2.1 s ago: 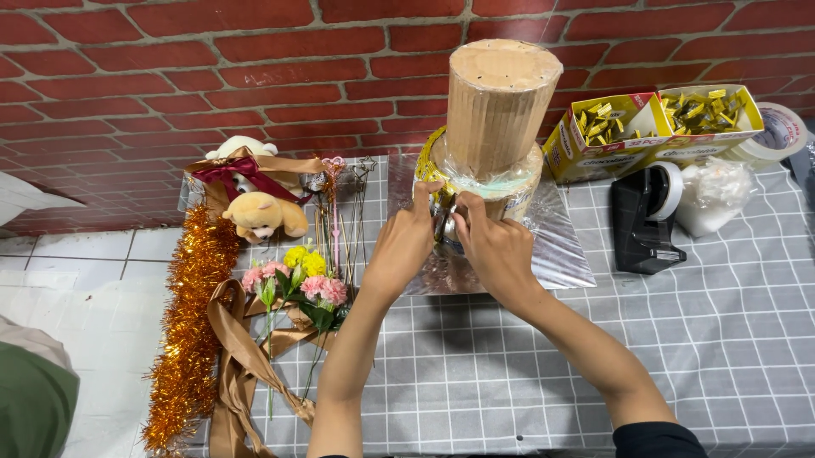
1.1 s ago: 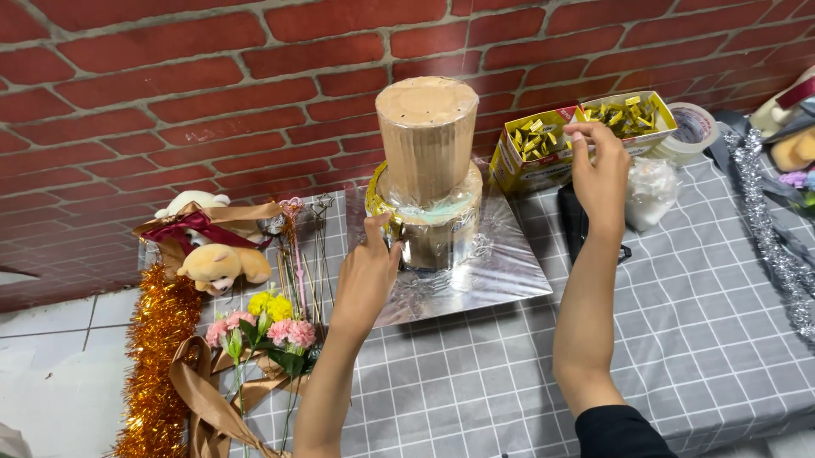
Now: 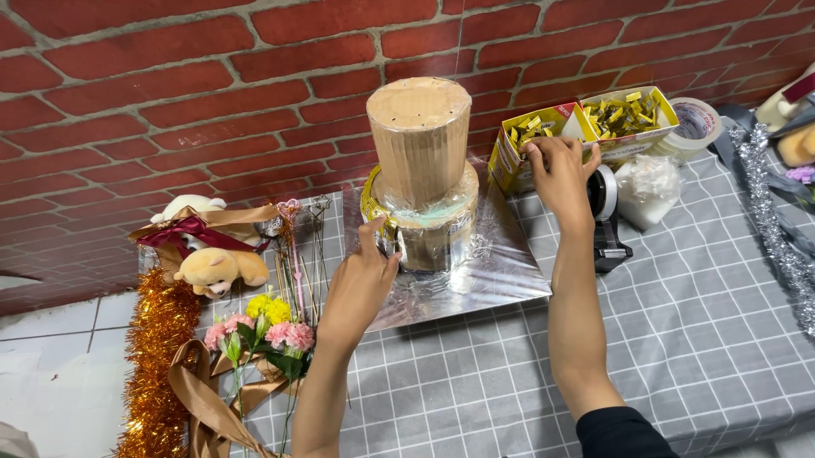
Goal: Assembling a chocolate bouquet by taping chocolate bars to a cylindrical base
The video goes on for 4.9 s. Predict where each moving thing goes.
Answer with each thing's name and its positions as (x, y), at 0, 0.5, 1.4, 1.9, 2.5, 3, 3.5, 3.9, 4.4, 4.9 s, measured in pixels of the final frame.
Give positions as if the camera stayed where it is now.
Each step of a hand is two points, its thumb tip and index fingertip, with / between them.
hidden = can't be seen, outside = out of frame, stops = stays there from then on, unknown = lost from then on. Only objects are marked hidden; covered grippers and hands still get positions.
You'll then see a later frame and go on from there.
yellow and silver wrapped chocolate bar: (531, 144) (540, 136) (411, 250) (401, 250) stops
left hand: (395, 259)/(383, 224) (389, 256)/(381, 221) (390, 265)/(374, 226) (399, 264)/(380, 233) (402, 268)/(386, 236) (394, 260)/(379, 230) (382, 261)/(395, 231) (368, 269)/(393, 235) (394, 258)/(394, 227) (397, 257)/(393, 229)
right hand: (530, 144)/(523, 153) (564, 126)/(553, 108) (417, 234)/(410, 220) (400, 235)/(404, 227) (404, 237)/(401, 224) (404, 236)/(401, 231) (404, 232)/(405, 229) (406, 229)/(404, 228) (462, 223)/(455, 224) (628, 235)/(626, 231)

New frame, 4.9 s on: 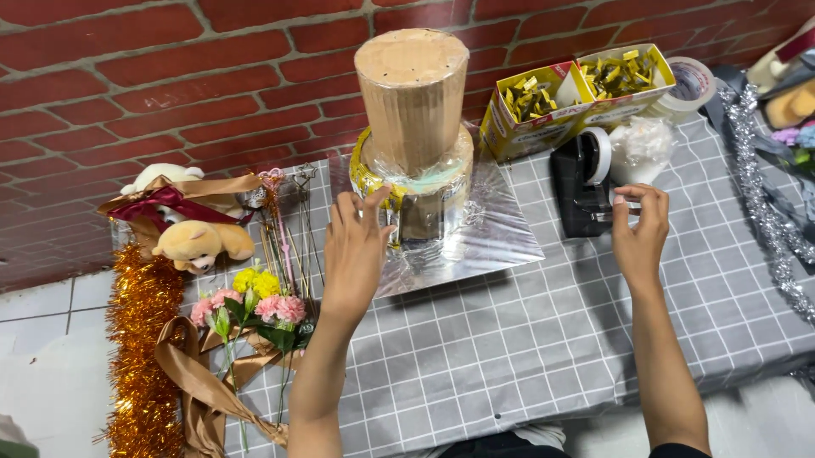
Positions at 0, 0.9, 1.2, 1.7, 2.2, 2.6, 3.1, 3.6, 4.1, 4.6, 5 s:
right hand: (620, 198)/(618, 194) (610, 226)/(604, 233) (609, 225)/(609, 231) (626, 221)/(619, 216) (486, 219)/(453, 188) (435, 209)/(401, 191) (410, 215)/(393, 180) (403, 224)/(399, 182) (412, 219)/(410, 167) (414, 215)/(400, 178) (415, 207)/(398, 184)

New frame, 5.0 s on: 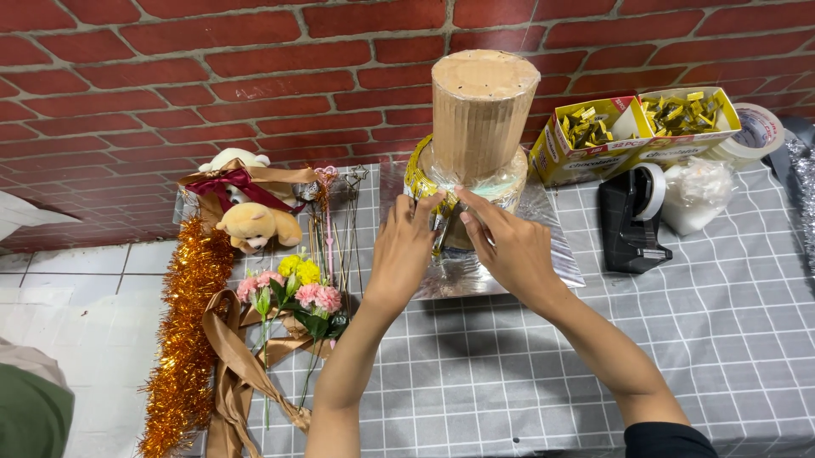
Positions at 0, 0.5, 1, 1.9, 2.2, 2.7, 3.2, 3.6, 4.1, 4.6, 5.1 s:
left hand: (428, 232)/(440, 199) (431, 230)/(437, 198) (423, 231)/(438, 197) (425, 232)/(437, 201) (422, 234)/(438, 201) (431, 233)/(439, 200) (436, 231)/(446, 186) (429, 234)/(450, 184) (434, 232)/(447, 192) stops
right hand: (467, 215)/(454, 190) (471, 205)/(457, 190) (463, 204)/(453, 189) (447, 197)/(453, 174) (445, 200)/(446, 189) (465, 201)/(445, 186) (513, 248)/(492, 218) (670, 242)/(671, 220) (664, 234)/(648, 235) (652, 265)/(638, 270) (671, 269)/(659, 274)

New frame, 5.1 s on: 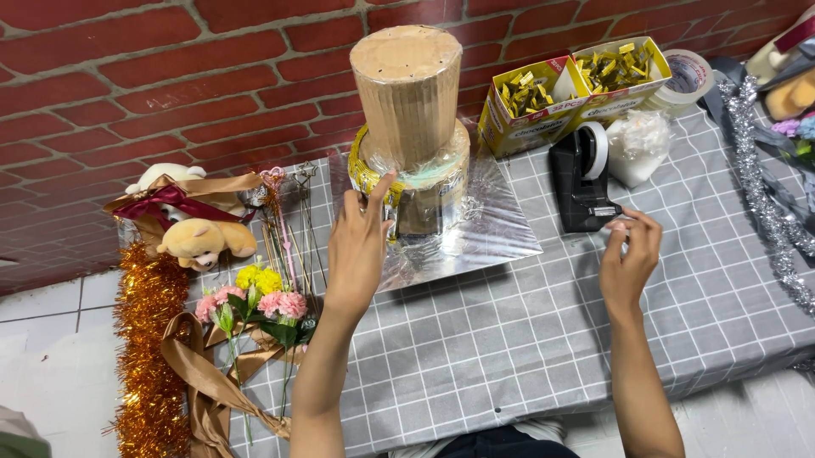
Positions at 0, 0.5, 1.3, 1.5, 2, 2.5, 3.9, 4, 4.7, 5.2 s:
left hand: (387, 220)/(388, 176) (386, 221)/(384, 173) (371, 228)/(375, 169) (366, 230)/(377, 168) (384, 224)/(375, 169) stops
right hand: (622, 223)/(612, 230) (536, 232)/(536, 198) (398, 214)/(401, 204) (397, 211)/(401, 206) (402, 217)/(395, 211) (414, 205)/(418, 190) (528, 103)/(517, 109) (570, 82)/(555, 82) (531, 86)/(517, 96) (537, 82)/(517, 90)

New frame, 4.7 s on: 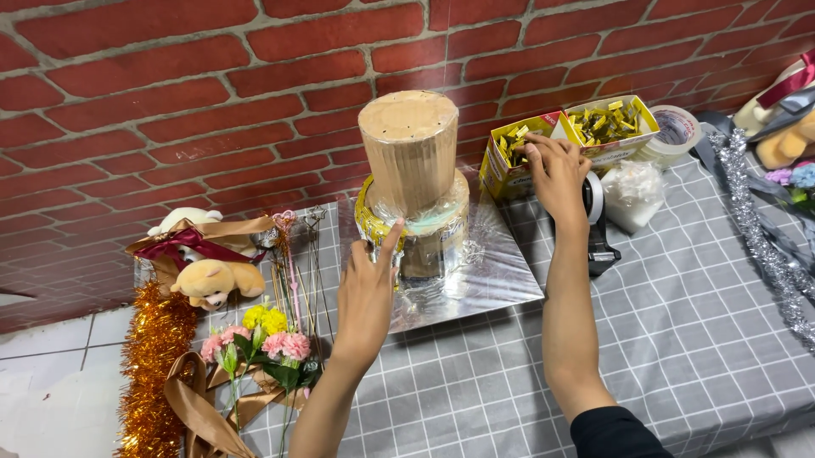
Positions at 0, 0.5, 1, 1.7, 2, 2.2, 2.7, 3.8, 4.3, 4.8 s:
yellow and silver wrapped chocolate bar: (521, 149) (521, 147) (520, 169) (411, 261) stops
left hand: (388, 272)/(399, 222) (390, 274)/(396, 220) (391, 278)/(383, 222) (404, 278)/(387, 223) (409, 272)/(390, 217) (404, 269)/(393, 217) (391, 270)/(404, 232) (406, 270)/(403, 234) stops
right hand: (528, 142)/(516, 150) (534, 139)/(516, 145) (543, 148)/(552, 145) (419, 248)/(411, 232) (410, 248)/(405, 231) (413, 243)/(412, 236) (415, 242)/(415, 235) (464, 227)/(461, 228) (608, 232)/(610, 221) (613, 243)/(608, 249)

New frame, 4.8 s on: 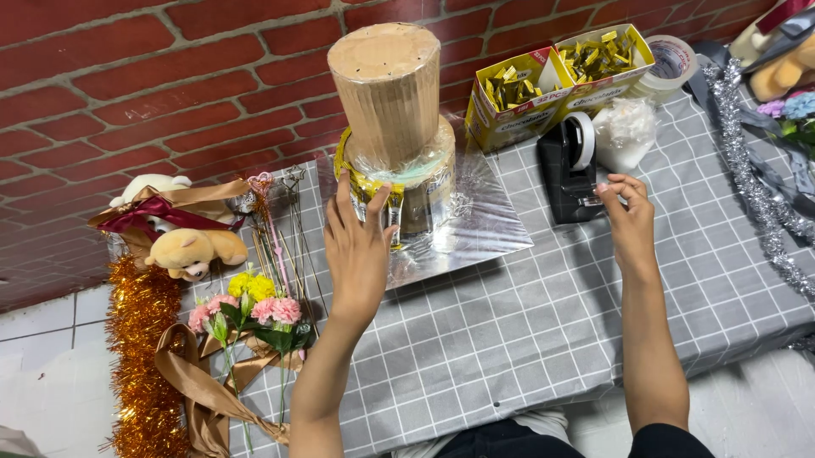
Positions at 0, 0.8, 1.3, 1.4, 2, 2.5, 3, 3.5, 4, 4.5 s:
right hand: (603, 185)/(598, 193) (598, 210)/(602, 216) (591, 202)/(578, 189) (556, 210)/(542, 191) (418, 210)/(390, 185) (425, 205)/(397, 189) (422, 196)/(396, 184) (418, 192)/(394, 180) (425, 186)/(397, 174) (420, 192)/(391, 178)

